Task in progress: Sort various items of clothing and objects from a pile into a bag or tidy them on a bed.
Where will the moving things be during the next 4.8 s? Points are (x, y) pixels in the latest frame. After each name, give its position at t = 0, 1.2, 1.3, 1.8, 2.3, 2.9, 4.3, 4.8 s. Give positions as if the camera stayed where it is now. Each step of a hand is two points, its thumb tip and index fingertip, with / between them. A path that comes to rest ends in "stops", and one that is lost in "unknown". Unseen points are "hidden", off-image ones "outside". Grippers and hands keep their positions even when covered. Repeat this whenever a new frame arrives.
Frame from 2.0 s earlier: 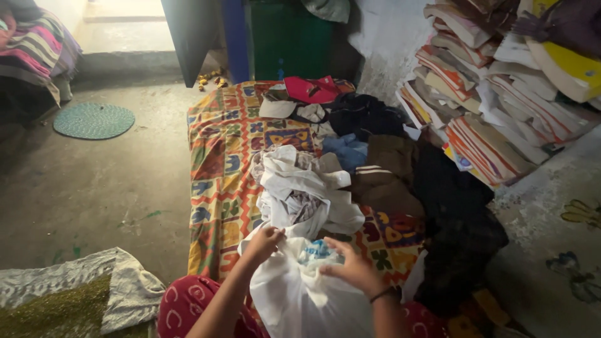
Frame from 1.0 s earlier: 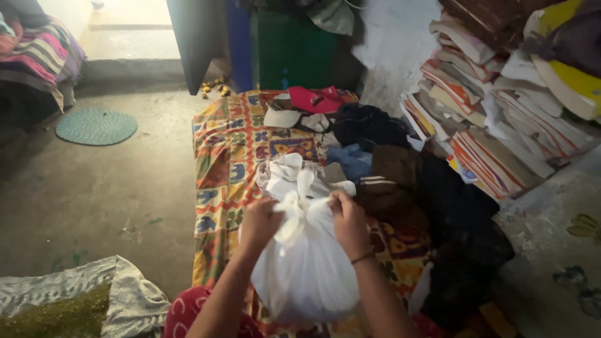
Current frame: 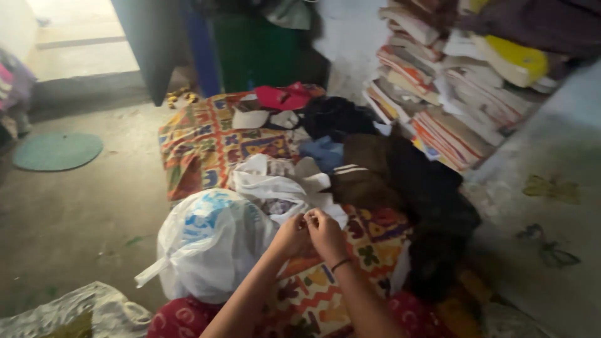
cream shirt with brown stripes: hidden outside outside outside (528, 308) (293, 233) (308, 222) (290, 218)
left hand: (313, 225)/(312, 220) (483, 306)/(488, 313) (479, 301)/(483, 313) (493, 307)/(491, 300) (461, 269)/(460, 255) (258, 195)/(271, 183) (223, 181)/(206, 164) (260, 222)/(255, 209)
right hand: (306, 215)/(308, 215) outside outside (529, 321)/(529, 323) (477, 247)/(475, 255) (313, 234)/(327, 200) (382, 192)/(377, 188) (317, 255)/(314, 243)

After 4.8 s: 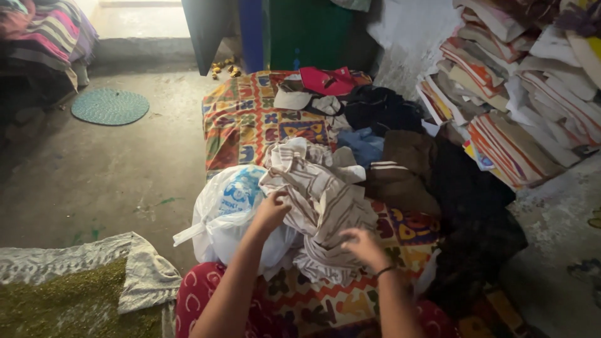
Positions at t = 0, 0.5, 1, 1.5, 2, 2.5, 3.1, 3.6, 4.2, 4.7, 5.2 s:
cream shirt with brown stripes: (319, 207) (314, 209) (323, 226) (316, 228) (316, 234) (313, 229) (331, 216) (350, 232) (322, 187) (305, 180) (289, 185)
left hand: (289, 207)/(285, 193) (291, 232)/(296, 215) (310, 203)/(315, 206) (296, 173)/(314, 183) (302, 186)/(318, 190) (295, 173)/(325, 170) (244, 174)/(266, 170) (326, 257)/(319, 202) (299, 174)/(313, 162) (301, 164)/(287, 145) (331, 205)/(335, 203)
right hand: (342, 247)/(340, 235) (337, 247)/(335, 236) (369, 187)/(372, 179) (369, 190)/(377, 165) (363, 192)/(367, 173) (332, 215)/(327, 210) (419, 185)/(402, 178) (372, 197)/(367, 190) (347, 199)/(349, 182) (352, 173)/(357, 162) (373, 205)/(371, 195)

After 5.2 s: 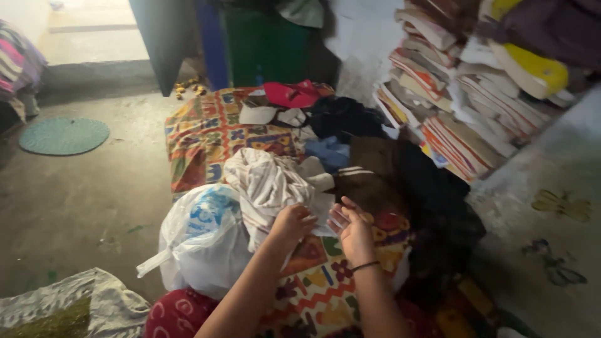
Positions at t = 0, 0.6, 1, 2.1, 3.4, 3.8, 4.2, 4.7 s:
white shirt with black label: hidden outside outside outside (431, 250) (378, 232) (300, 228) (287, 239)
dark grey patterned garment: hidden hidden outside outside (479, 263) (455, 248) (453, 260) (430, 263)
left hand: (306, 213)/(310, 211) (409, 242)/(411, 245) (477, 304)/(476, 312) (486, 337)/(483, 330) (364, 218)/(365, 210) (314, 205)/(315, 195) (217, 184)/(220, 177) (230, 199)/(219, 191)
right hand: (346, 209)/(343, 200) (437, 267)/(437, 261) (500, 331)/(502, 328) outside (378, 217)/(380, 213) (348, 227)/(351, 198) (325, 249)/(333, 218) (322, 231)/(326, 216)

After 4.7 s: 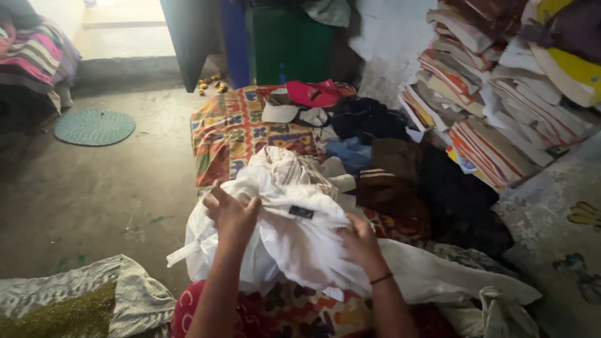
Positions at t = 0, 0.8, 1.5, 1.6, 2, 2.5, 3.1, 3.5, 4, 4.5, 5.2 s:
white shirt with black label: (305, 235) (319, 258) (312, 259) (312, 257) (282, 234) (291, 225) (285, 193) (276, 194) (291, 187) stops
off-white checked garment: (493, 315) (493, 315) (493, 315) (493, 315) (493, 315) (493, 315) (493, 315) (493, 315) (493, 315) (493, 315) (511, 319)
left hand: (251, 193)/(241, 186) (315, 215)/(316, 212) (292, 196)/(297, 195) (274, 189)/(282, 190) (229, 180)/(237, 182) (225, 199)/(226, 198) (278, 207)/(265, 189) (289, 215)/(283, 198) (334, 213)/(331, 202) (396, 242)/(397, 240) (440, 294)/(437, 286)
right hand: (339, 229)/(343, 215) (344, 222)/(341, 208) (329, 255)/(341, 212) (327, 264)/(345, 216) (286, 287)/(309, 226) (327, 209)/(330, 197) (300, 218)/(306, 187) (309, 219)/(311, 196) (349, 223)/(353, 205) (421, 258)/(431, 245) (450, 315)/(488, 300)

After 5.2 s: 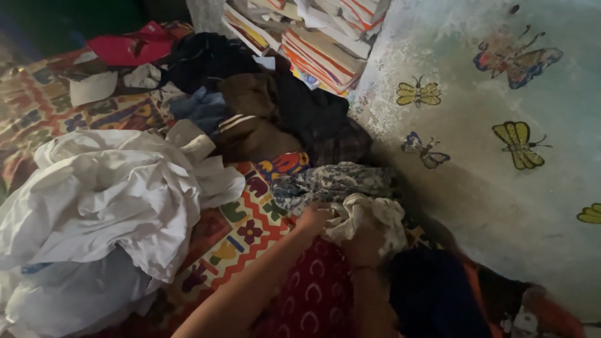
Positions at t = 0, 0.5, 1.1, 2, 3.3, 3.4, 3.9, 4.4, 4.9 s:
off-white checked garment: (368, 221) (365, 211) (250, 165) (116, 197) (141, 201) (138, 202) (122, 195) stops
navy blue garment: (434, 293) (434, 293) (434, 293) (434, 293) (434, 293) (434, 293) (434, 293) (434, 293) (496, 336)
left hand: (331, 213)/(328, 206) (321, 204)/(322, 200) (253, 174)/(230, 177) (105, 216)/(76, 194) (157, 213)/(117, 199) (178, 203)/(141, 187) (298, 203)/(286, 189) (353, 211)/(353, 210) (365, 220)/(369, 214)
right hand: (341, 229)/(364, 201) (352, 212)/(366, 212) (265, 183)/(265, 163) (123, 224)/(113, 187) (185, 221)/(175, 198) (195, 219)/(189, 197) (320, 207)/(320, 194) (384, 241)/(397, 231) (407, 247)/(416, 242)

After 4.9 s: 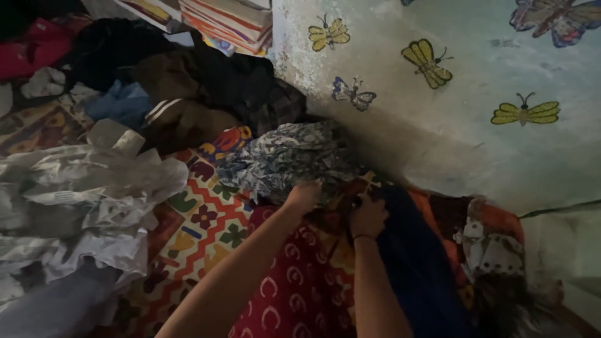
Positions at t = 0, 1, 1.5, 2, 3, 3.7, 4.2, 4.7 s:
navy blue garment: (413, 258) (149, 258) outside outside outside outside outside outside
left hand: (318, 189)/(321, 183) (101, 193)/(111, 173) outside outside (58, 263)/(35, 266) (103, 256)/(51, 252) (104, 252)/(56, 246) (103, 255)/(61, 245)
right hand: (357, 203)/(365, 196) (122, 181)/(125, 164) (153, 243)/(135, 190) (184, 179)/(183, 159) (130, 226)/(126, 192) (211, 223)/(217, 210) (203, 239)/(207, 207) (217, 234)/(212, 221)

